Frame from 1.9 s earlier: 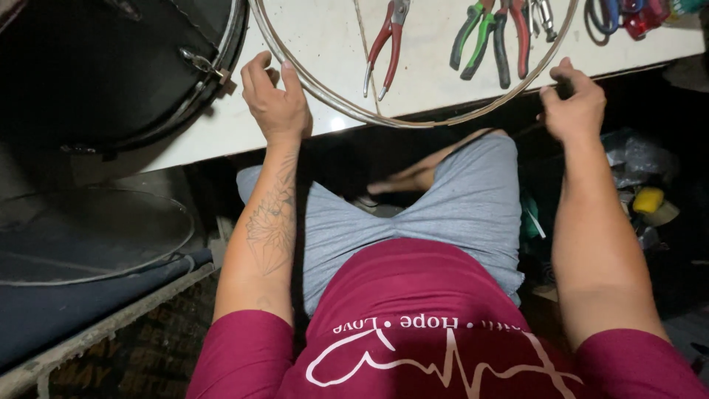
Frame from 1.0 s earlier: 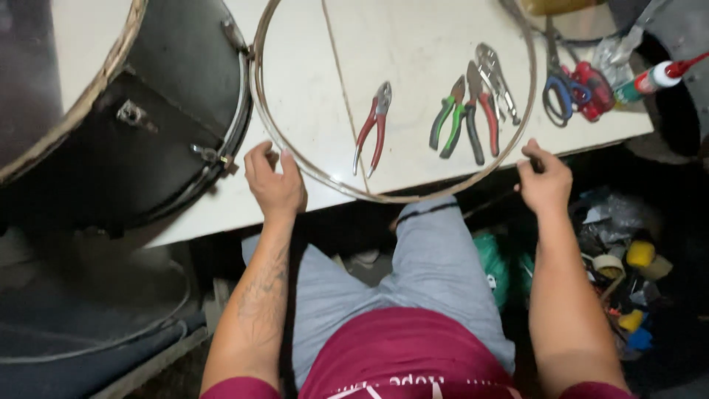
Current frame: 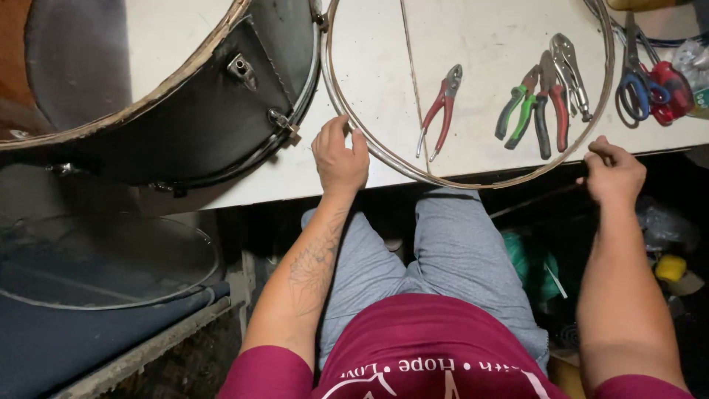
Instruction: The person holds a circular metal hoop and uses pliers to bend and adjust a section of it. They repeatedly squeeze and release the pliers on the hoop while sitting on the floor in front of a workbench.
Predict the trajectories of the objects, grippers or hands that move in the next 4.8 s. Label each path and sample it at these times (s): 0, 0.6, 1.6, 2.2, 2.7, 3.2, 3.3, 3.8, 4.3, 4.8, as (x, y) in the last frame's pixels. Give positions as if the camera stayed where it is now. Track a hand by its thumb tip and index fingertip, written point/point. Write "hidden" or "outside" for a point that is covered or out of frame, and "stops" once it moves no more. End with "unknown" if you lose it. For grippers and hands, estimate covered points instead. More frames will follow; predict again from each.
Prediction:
copper-brown metal hoop: (470, 61) (470, 61) (470, 61) (470, 61) (470, 61) (470, 61) (470, 61) (468, 79) stops
left hand: (356, 132)/(347, 117) (361, 133)/(350, 115) (358, 129)/(346, 113) (355, 127)/(344, 115) (352, 127)/(341, 114) (353, 128)/(343, 116) (352, 128)/(343, 116) (361, 129)/(353, 118) (442, 180)/(441, 167) (426, 182)/(424, 161)
right hand: (589, 153)/(588, 142) (586, 151)/(586, 142) (591, 157)/(588, 150) (592, 158)/(590, 150) (595, 152)/(593, 146) (592, 153)/(593, 146) (597, 151)/(595, 145) (526, 173)/(521, 180) (510, 181)/(506, 182) (491, 190)/(483, 183)

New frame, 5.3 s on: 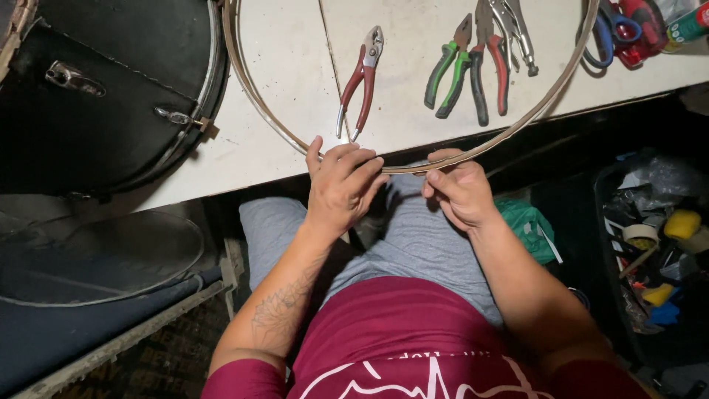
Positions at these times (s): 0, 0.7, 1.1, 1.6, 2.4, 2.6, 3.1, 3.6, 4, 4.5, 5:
copper-brown metal hoop: (410, 44) (406, 30) (413, 31) (411, 36) (415, 38) (410, 34) outside outside outside outside outside
red-handled slip-joint pliers: (362, 79) (362, 79) (362, 79) (362, 79) (358, 37) (310, 67) (337, 184) (363, 115) (368, 116) (382, 115) (382, 114)
left hand: (389, 175)/(382, 162) (397, 165)/(391, 142) (398, 161)/(393, 151) (345, 109)/(334, 95) (365, 34)/(359, 43) (356, 104)/(328, 118) (338, 211)/(356, 176) (358, 150)/(365, 141) (368, 142)/(364, 145) (376, 146)/(382, 142) (374, 152)/(380, 147)
right hand: (427, 174)/(427, 157) (435, 162)/(442, 145) (438, 157)/(450, 142) (435, 163)/(445, 148) (422, 160)/(432, 153) (428, 158)/(439, 144) (448, 102)/(478, 76) (452, 59)/(484, 33) (453, 75)/(482, 50) (458, 87)/(485, 59) (451, 90)/(480, 60)

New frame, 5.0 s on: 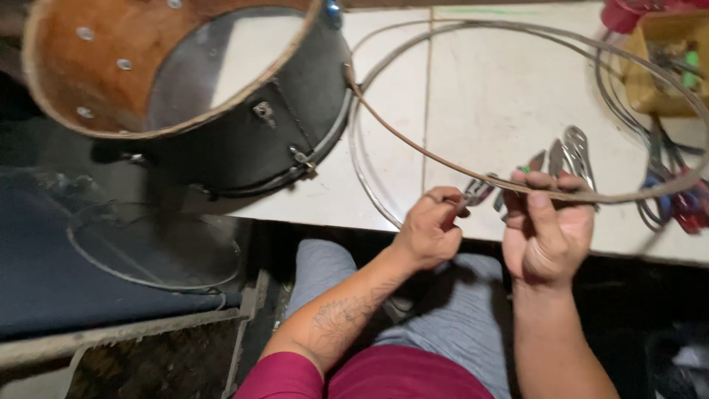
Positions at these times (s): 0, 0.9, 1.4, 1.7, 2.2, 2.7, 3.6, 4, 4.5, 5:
red-handled slip-joint pliers: (465, 199) (461, 204) (461, 204) (461, 201) (453, 209) (451, 215) (446, 220) (430, 226) (423, 216) (422, 217)
left hand: (449, 227)/(455, 225) (448, 227)/(461, 221) (449, 227)/(460, 219) (447, 231)/(460, 218) (447, 228)/(453, 225) (443, 234)/(456, 228) (437, 240)/(453, 230) (417, 251)/(431, 239) (411, 248)/(408, 248) (409, 249)/(410, 249)
right hand: (533, 196)/(562, 181) (534, 194)/(562, 180) (534, 193)/(561, 180) (528, 194)/(554, 182) (521, 202)/(549, 188) (518, 210)/(544, 197) (522, 207)/(547, 196) (516, 207)/(544, 194) (501, 213)/(545, 194) (499, 211)/(526, 203)

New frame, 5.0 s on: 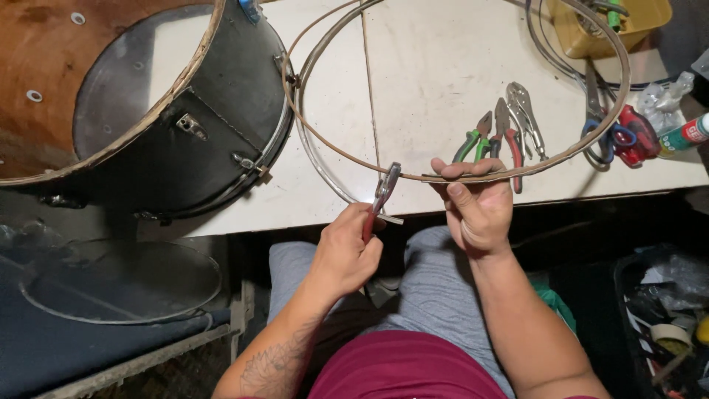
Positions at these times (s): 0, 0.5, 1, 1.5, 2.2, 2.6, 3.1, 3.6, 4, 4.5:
copper-brown metal hoop: (456, 82) (457, 79) (454, 84) (452, 86) (451, 90) (452, 90) (451, 87) (451, 86) (448, 90) (445, 109)
red-handled slip-joint pliers: (378, 205) (387, 210) (389, 212) (399, 204) (402, 207) (397, 206) (387, 211) (397, 239) (399, 247) (404, 266)
left hand: (371, 239)/(373, 239) (376, 240)/(380, 233) (378, 239)/(385, 228) (387, 225)/(394, 219) (393, 229)/(393, 231) (387, 227)/(393, 221) (377, 232)/(386, 219) (394, 279)/(399, 262) (404, 287)/(409, 268) (413, 297)/(413, 293)
right hand: (452, 185)/(475, 171) (460, 176)/(484, 164) (458, 183)/(480, 171) (455, 186)/(477, 172) (469, 184)/(463, 178) (464, 184)/(457, 176) (445, 190)/(460, 170) (442, 190)/(459, 178) (453, 188)/(446, 182) (444, 206)/(444, 218)

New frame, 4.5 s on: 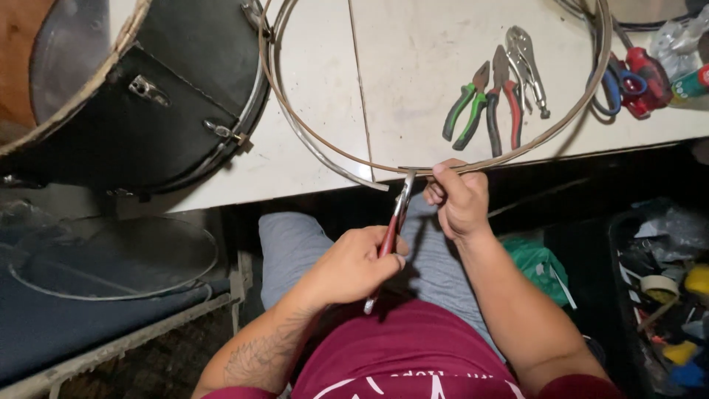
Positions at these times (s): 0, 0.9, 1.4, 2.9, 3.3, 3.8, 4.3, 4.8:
copper-brown metal hoop: (435, 58) (437, 64) (438, 63) (420, 59) (423, 61) (428, 63) (441, 41) (440, 42)
red-handled slip-joint pliers: (392, 233) (397, 236) (395, 234) (364, 211) (352, 220) (355, 216) (386, 183) (390, 176)
left hand: (402, 264)/(402, 259) (408, 257)/(399, 268) (410, 256)/(398, 269) (355, 244)/(361, 231) (341, 254)/(344, 241) (354, 243)/(366, 230) (381, 208)/(393, 189) (392, 190)/(396, 184)
right hand: (435, 167)/(435, 180) (431, 173)/(428, 186) (429, 172)/(427, 185) (434, 196)/(438, 201) (427, 191)/(435, 201) (444, 178)/(450, 193) (454, 156)/(448, 138) (445, 160)/(437, 147)

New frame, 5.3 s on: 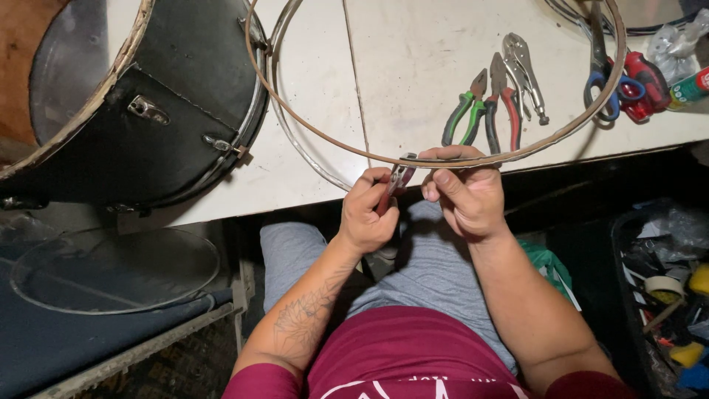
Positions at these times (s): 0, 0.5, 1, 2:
red-handled slip-joint pliers: (393, 184) (392, 186) (384, 190) (411, 193)
right hand: (437, 172)/(438, 154) (432, 171)/(432, 157) (491, 173)/(468, 156) (478, 177)/(463, 171)

